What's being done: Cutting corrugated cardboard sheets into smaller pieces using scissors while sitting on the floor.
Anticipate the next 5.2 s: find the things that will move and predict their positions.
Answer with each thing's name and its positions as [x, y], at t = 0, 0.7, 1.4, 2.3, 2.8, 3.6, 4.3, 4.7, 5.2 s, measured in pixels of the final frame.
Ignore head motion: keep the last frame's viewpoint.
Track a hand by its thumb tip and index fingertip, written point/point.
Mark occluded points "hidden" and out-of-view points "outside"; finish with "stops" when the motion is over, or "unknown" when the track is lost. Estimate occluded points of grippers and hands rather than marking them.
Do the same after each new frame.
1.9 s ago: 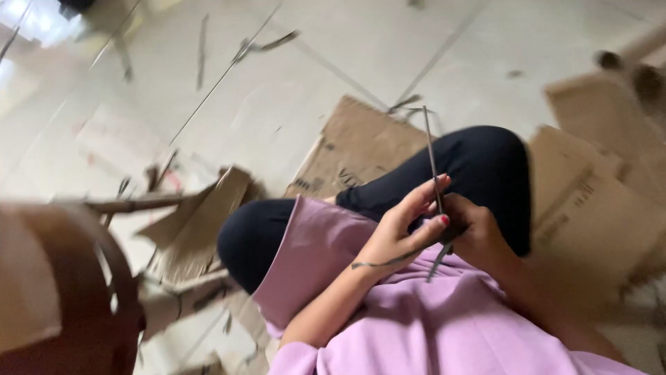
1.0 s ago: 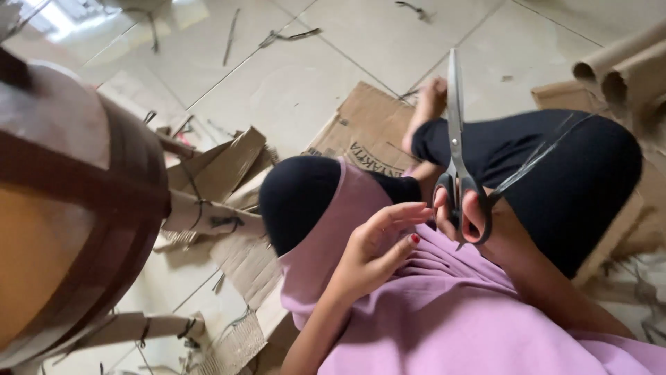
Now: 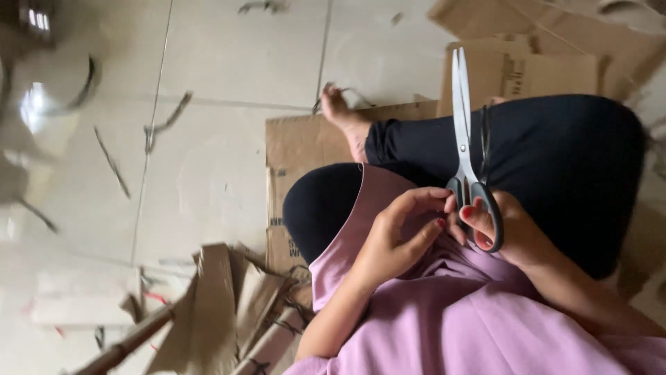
black-handled scissors: [465, 167] [565, 96] [538, 56] [528, 75] [523, 84] stops
corrugated cardboard roll: [614, 12] [614, 12] [614, 12] outside outside outside outside outside outside
piece of black plastic string: [485, 146] outside outside outside outside outside outside outside outside
left hand: [445, 221]/[449, 190] [613, 231]/[624, 187] [500, 85]/[511, 70] [452, 56]/[448, 43] [432, 66]/[436, 58] [482, 29]/[473, 35] [443, 34]/[441, 36] [440, 18]/[437, 25] [429, 45]/[422, 43]
right hand: [442, 200]/[457, 237] [541, 135]/[568, 134] [524, 88]/[536, 89] outside [477, 3]/outside [481, 76]/[472, 71] outside outside [450, 83]/[447, 82]

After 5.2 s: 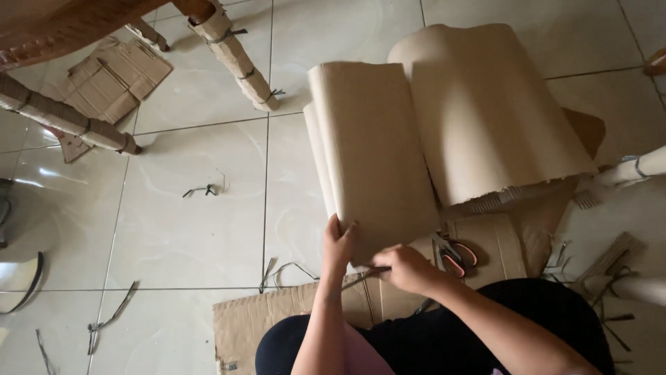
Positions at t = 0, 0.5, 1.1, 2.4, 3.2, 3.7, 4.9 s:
black-handled scissors: [450, 250] [450, 250] [450, 250] [442, 243] [430, 267] [385, 294] [392, 274]
corrugated cardboard roll: [447, 141] [439, 134] [431, 139] [397, 189] [384, 179] [389, 179] [380, 183]
piece of black plastic string: [364, 275] [350, 279] [328, 285] outside outside outside hidden
left hand: [354, 224]/[349, 219] [349, 219]/[350, 213] [350, 211]/[350, 206] [287, 268]/[288, 257] [299, 257]/[304, 245] [304, 260]/[308, 246] [311, 264]/[308, 253]
right hand: [377, 270]/[374, 270] [406, 209]/[423, 199] [359, 260]/[358, 253] [450, 255]/[459, 255] [421, 263]/[426, 281] [377, 284]/[374, 291] [373, 262]/[384, 261]

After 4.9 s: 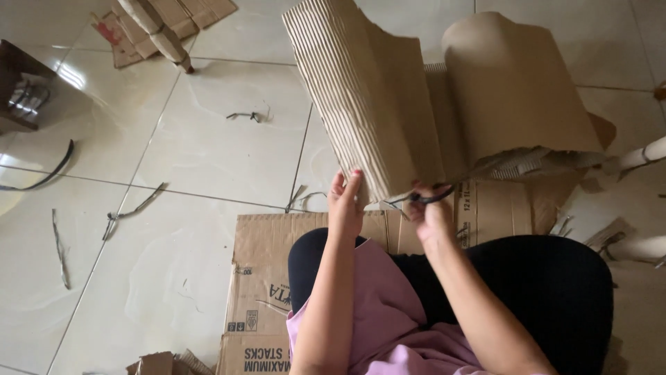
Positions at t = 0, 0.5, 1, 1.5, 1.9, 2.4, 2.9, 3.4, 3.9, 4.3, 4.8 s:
black-handled scissors: [429, 195] [498, 179] [456, 253] [437, 226] [434, 221] [433, 223] [428, 207] [434, 237] [426, 208] [427, 216] [427, 194]
corrugated cardboard roll: [442, 104] [456, 103] [453, 113] [456, 116] [452, 118] [453, 117] [454, 107] [449, 107] [449, 107] [449, 107] [455, 104]
left hand: [356, 175]/[353, 168] [398, 176]/[377, 160] [384, 171]/[365, 160] [392, 175]/[370, 160] [393, 172]/[370, 156] [393, 172]/[369, 155] [393, 178]/[373, 164] [374, 161]/[354, 149] [371, 171]/[358, 158] [377, 170]/[364, 156] [384, 173]/[370, 158]
right hand: [414, 182]/[422, 186] [448, 188]/[464, 191] [472, 310]/[477, 307] [449, 256]/[444, 276] [453, 248]/[454, 265] [442, 246]/[430, 262] [444, 230]/[421, 249] [421, 252]/[434, 264] [442, 229]/[415, 243] [425, 236]/[429, 254] [432, 210]/[430, 235]

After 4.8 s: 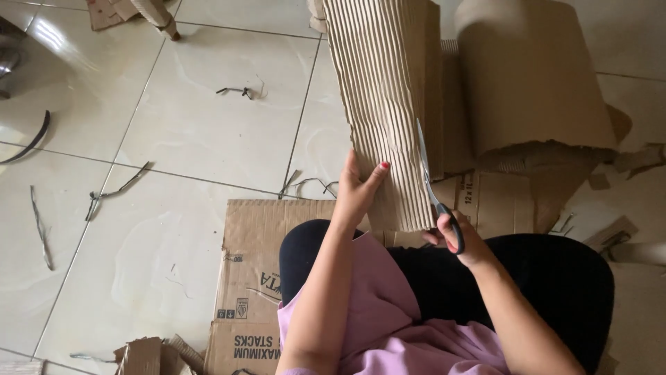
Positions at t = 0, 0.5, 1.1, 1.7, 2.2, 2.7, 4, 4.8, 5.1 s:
black-handled scissors: [432, 193] [433, 198] [431, 211] [437, 204] [434, 204] [432, 201] [434, 187] [428, 177] [433, 174]
corrugated cardboard roll: [468, 92] [469, 90] [469, 90] [479, 91] [482, 91] [480, 90] [480, 84] stops
left hand: [385, 164]/[370, 146] [389, 165]/[372, 147] [380, 158]/[367, 146] [398, 161]/[384, 151] [395, 165]/[381, 156] [379, 157]/[373, 156] [385, 157]/[380, 167] [378, 150]/[379, 163] [383, 152]/[383, 165]
right hand: [435, 208]/[431, 233] [430, 218]/[440, 242] [428, 232]/[420, 237] [444, 220]/[431, 234] [428, 223]/[434, 243] [428, 221]/[441, 249] [430, 213]/[440, 227] [419, 192]/[431, 217] [424, 201]/[439, 214]

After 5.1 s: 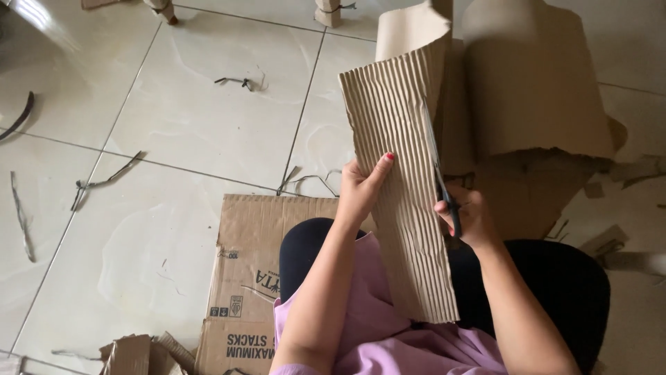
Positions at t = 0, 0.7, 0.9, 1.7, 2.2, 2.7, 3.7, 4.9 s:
black-handled scissors: [439, 177] [452, 170] [456, 169] [462, 182] [453, 161] [424, 139] [474, 197] [430, 203]
corrugated cardboard roll: [494, 89] [504, 81] [512, 88] [512, 88] [512, 88] [498, 94] [488, 85] [508, 90]
corrugated cardboard strip: hidden [412, 207] [415, 210] [367, 183] [345, 190] stops
left hand: [392, 152]/[391, 165] [413, 167]/[407, 183] [417, 175]/[409, 188] [341, 156]/[333, 151] [394, 185]/[375, 157] [392, 171]/[383, 150] [378, 142]/[380, 144] [367, 152]/[364, 106]
right hand: [429, 203]/[443, 217] [437, 189]/[448, 206] [441, 184]/[450, 202] [448, 201]/[462, 217] [429, 181]/[442, 182] [383, 148]/[398, 155] [454, 235]/[458, 220] [428, 206]/[439, 197]

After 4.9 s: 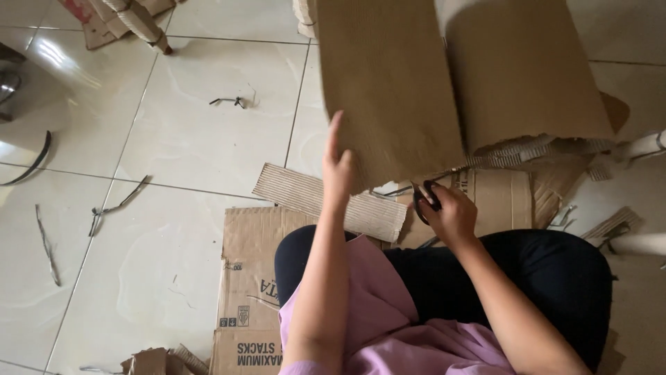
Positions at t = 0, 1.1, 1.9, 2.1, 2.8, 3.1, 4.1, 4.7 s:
black-handled scissors: [423, 198] [446, 234] [437, 205] [436, 205] [428, 199] [427, 197] [427, 190] [447, 228]
corrugated cardboard roll: [463, 83] [449, 93] [452, 96] [452, 96] [455, 92] [453, 89] [453, 92] [446, 107]
left hand: [349, 154]/[340, 111] [357, 166]/[325, 118] [358, 165]/[328, 117] [357, 165]/[327, 117] [360, 166]/[330, 116] [360, 165]/[328, 117] [370, 169]/[339, 115] [344, 137]/[311, 115]
right hand: [421, 202]/[431, 191] [480, 282]/[444, 271] [468, 214]/[432, 242] [463, 216]/[433, 241] [445, 207]/[421, 232] [440, 204]/[425, 230] [421, 199]/[424, 220] [424, 225]/[440, 247]

